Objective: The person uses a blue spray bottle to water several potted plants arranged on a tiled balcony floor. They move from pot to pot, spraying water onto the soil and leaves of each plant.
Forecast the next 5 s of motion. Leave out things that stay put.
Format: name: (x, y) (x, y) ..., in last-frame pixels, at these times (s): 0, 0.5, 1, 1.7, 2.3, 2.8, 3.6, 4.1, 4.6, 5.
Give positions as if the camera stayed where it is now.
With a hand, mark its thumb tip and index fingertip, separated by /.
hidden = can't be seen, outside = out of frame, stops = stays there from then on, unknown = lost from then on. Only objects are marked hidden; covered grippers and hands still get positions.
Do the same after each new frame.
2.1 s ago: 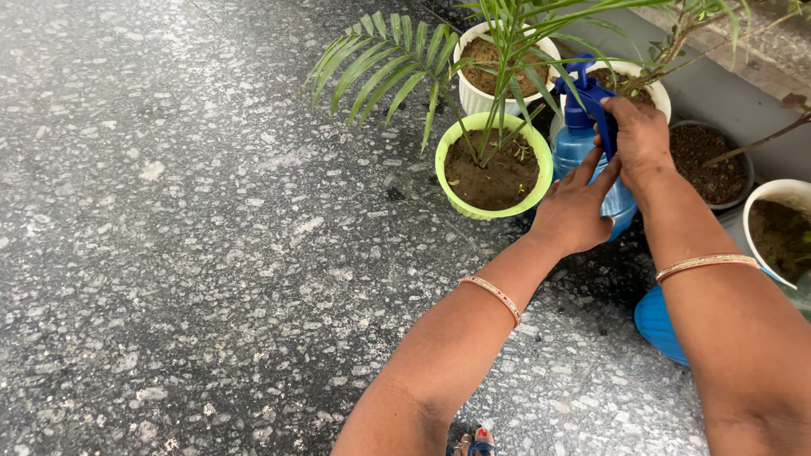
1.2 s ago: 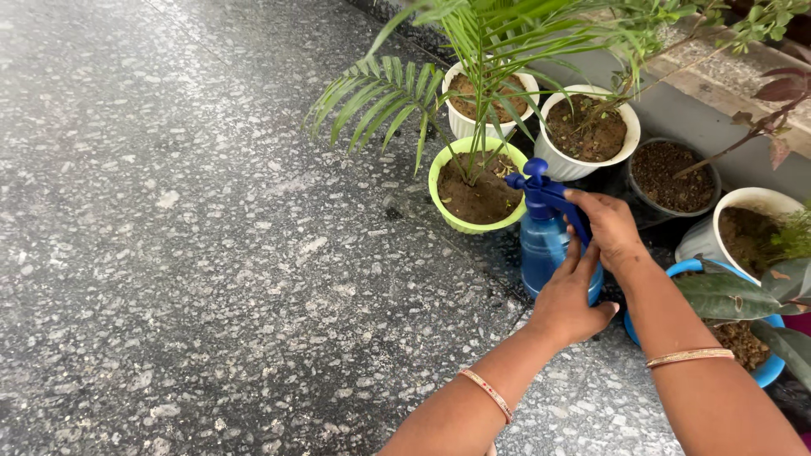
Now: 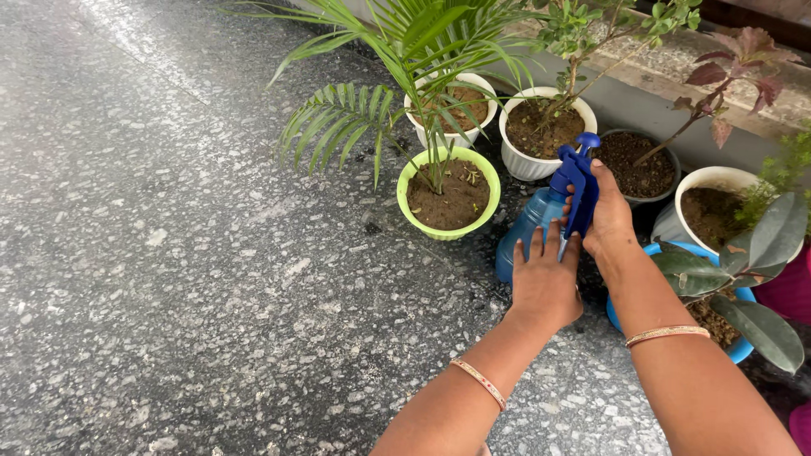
blue spray bottle: (547, 215) (545, 207) (564, 225) (590, 229) (593, 225) (645, 231) outside outside outside outside
left hand: (569, 291)/(571, 232) (557, 246)/(552, 213) (588, 273)/(610, 217) (614, 292)/(633, 223) (623, 287)/(642, 220) (655, 317)/(677, 237) outside/(708, 435) (784, 446)/(750, 430) (770, 444)/(741, 431) (776, 371)/(746, 413)
right hand: (596, 166)/(574, 187) (580, 174)/(562, 189) (633, 182)/(611, 193) (650, 196)/(635, 203) (688, 211)/(665, 211) (763, 188)/(711, 198) (780, 405)/(741, 425) (754, 383)/(729, 396) (773, 405)/(741, 420) (777, 366)/(754, 393)

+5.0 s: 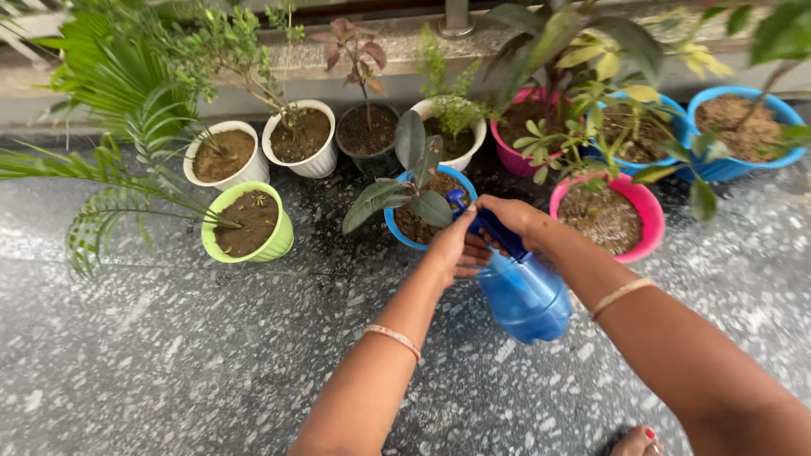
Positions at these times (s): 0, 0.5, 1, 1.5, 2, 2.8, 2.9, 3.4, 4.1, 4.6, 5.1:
blue spray bottle: (511, 276) (501, 251) (497, 276) (491, 245) (518, 223) (524, 204) (521, 203) (515, 201) (516, 206) (520, 213) (535, 258)
left hand: (469, 210)/(483, 245) (473, 200)/(484, 229) (504, 250)/(496, 248) (511, 241)/(500, 229) (508, 221)/(507, 196) (534, 198)/(530, 180) (533, 198)/(528, 182) (534, 203)/(530, 186) (531, 205)/(529, 189) (529, 218)/(527, 201) (531, 244)/(540, 230)
right hand: (477, 206)/(481, 230) (478, 197)/(480, 218) (482, 220)/(480, 238) (507, 184)/(496, 209) (516, 178)/(531, 189) (523, 167)/(543, 147) (524, 169)/(548, 140) (525, 174)/(554, 148) (524, 177)/(548, 157) (525, 187)/(555, 160) (536, 215)/(565, 197)

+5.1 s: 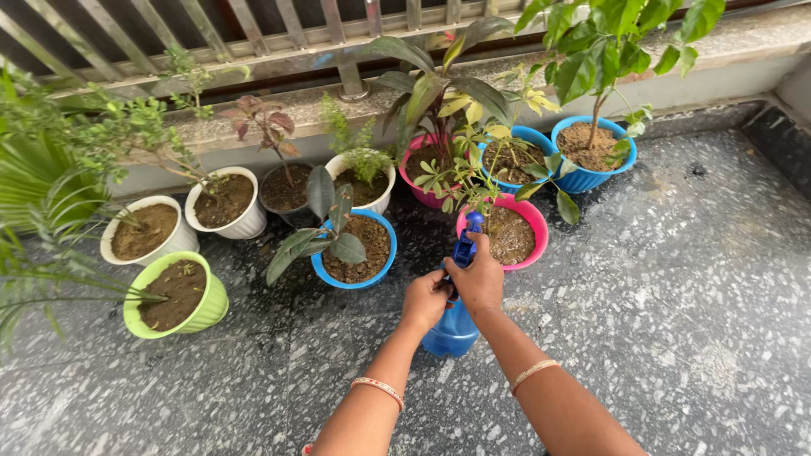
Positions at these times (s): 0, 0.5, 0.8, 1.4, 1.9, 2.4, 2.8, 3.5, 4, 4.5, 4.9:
blue spray bottle: (456, 299) (451, 301) (451, 302) (450, 304) (450, 304) (490, 312) (570, 258) (574, 220) (576, 220) (582, 217) (591, 213)
left hand: (452, 286)/(458, 272) (451, 292)/(456, 275) (452, 291)/(457, 276) (451, 293)/(456, 277) (453, 296)/(457, 279) (500, 306)/(501, 289) (598, 283)/(581, 239) (601, 251)/(586, 209) (603, 259)/(590, 215) (612, 266)/(608, 221) (601, 264)/(616, 221)
right hand: (447, 261)/(468, 241) (448, 265)/(471, 248) (448, 263)/(470, 250) (447, 267)/(470, 248) (448, 267)/(468, 256) (497, 272)/(516, 249) (583, 228)/(606, 203) (570, 192)/(580, 176) (575, 192)/(587, 176) (603, 189)/(629, 166) (606, 188)/(629, 176)

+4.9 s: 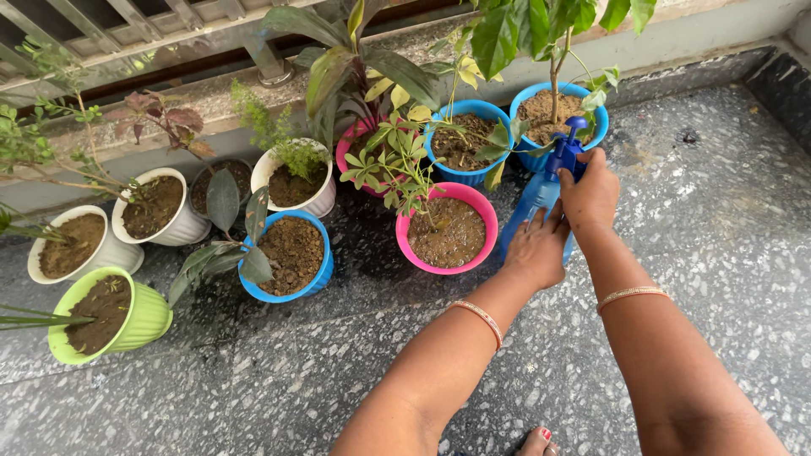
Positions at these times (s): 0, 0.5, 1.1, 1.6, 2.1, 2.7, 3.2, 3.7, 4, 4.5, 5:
blue spray bottle: (542, 203) (548, 206) (546, 203) (543, 205) (550, 263) (397, 285) (354, 238) (342, 226) (352, 230) stops
left hand: (553, 261)/(570, 212) (547, 251)/(567, 211) (542, 248)/(564, 203) (538, 252)/(561, 206) (509, 330)/(500, 259) (351, 223)/(376, 242) (345, 198)/(359, 201) (346, 191)/(346, 193) (343, 193)/(344, 195) (330, 185)/(344, 206) (335, 188)/(346, 200)
right hand: (560, 172)/(585, 157) (561, 178)/(587, 160) (559, 179)/(585, 156) (555, 179)/(580, 160) (564, 225)/(596, 196) (364, 239)/(360, 194) (341, 203)/(336, 174) (330, 201)/(328, 171) (334, 203)/(335, 182) (332, 210)/(332, 168) (337, 216)/(332, 168)

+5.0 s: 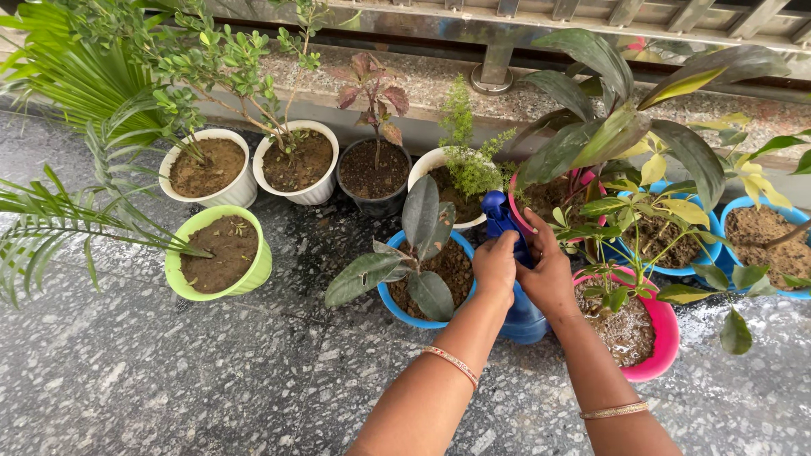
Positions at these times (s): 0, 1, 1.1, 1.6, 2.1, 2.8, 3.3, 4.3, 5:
blue spray bottle: (516, 281) (520, 289) (520, 290) (521, 296) (516, 298) (516, 295) (527, 299) stops
left hand: (512, 229)/(516, 243) (514, 225)/(515, 243) (516, 228)/(517, 241) (516, 235)/(520, 249) (510, 222)/(514, 244) (514, 222)/(516, 242) (542, 237)/(539, 259) (550, 246)/(547, 262) (549, 242)/(547, 261)
right hand: (509, 262)/(527, 211) (511, 261)/(531, 212) (511, 261)/(530, 212) (513, 265)/(532, 218) (508, 261)/(523, 216) (514, 256)/(525, 211) (530, 266)/(552, 231) (531, 274)/(565, 234) (532, 274)/(567, 232)

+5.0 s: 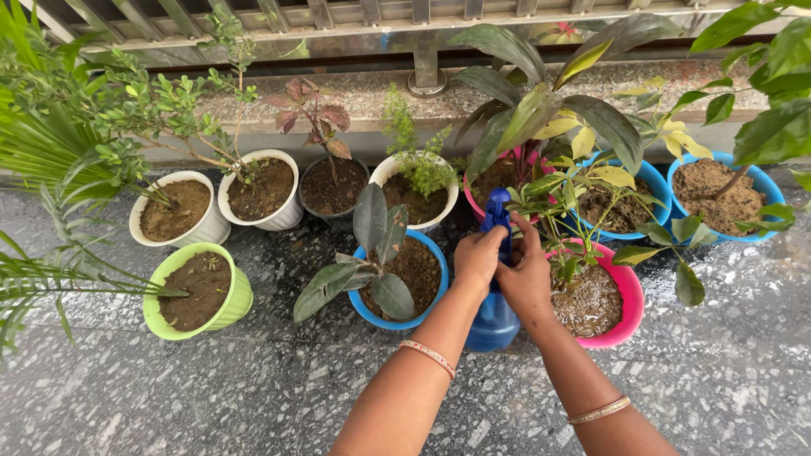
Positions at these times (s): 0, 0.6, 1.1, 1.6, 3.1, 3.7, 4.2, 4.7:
blue spray bottle: (494, 286) (493, 286) (491, 284) (491, 287) (484, 283) (484, 289) (490, 321) (503, 356)
left hand: (502, 228)/(504, 246) (499, 226)/(503, 242) (501, 233)/(505, 245) (499, 232)/(505, 247) (469, 235)/(475, 244) (466, 238)/(471, 251) (488, 260)/(492, 276) (526, 301)/(532, 312)
right hand: (490, 261)/(515, 216) (490, 264)/(514, 218) (491, 265)/(513, 219) (489, 269)/(512, 222) (469, 261)/(467, 228) (468, 264)/(468, 226) (484, 283)/(494, 241) (501, 327)/(525, 307)

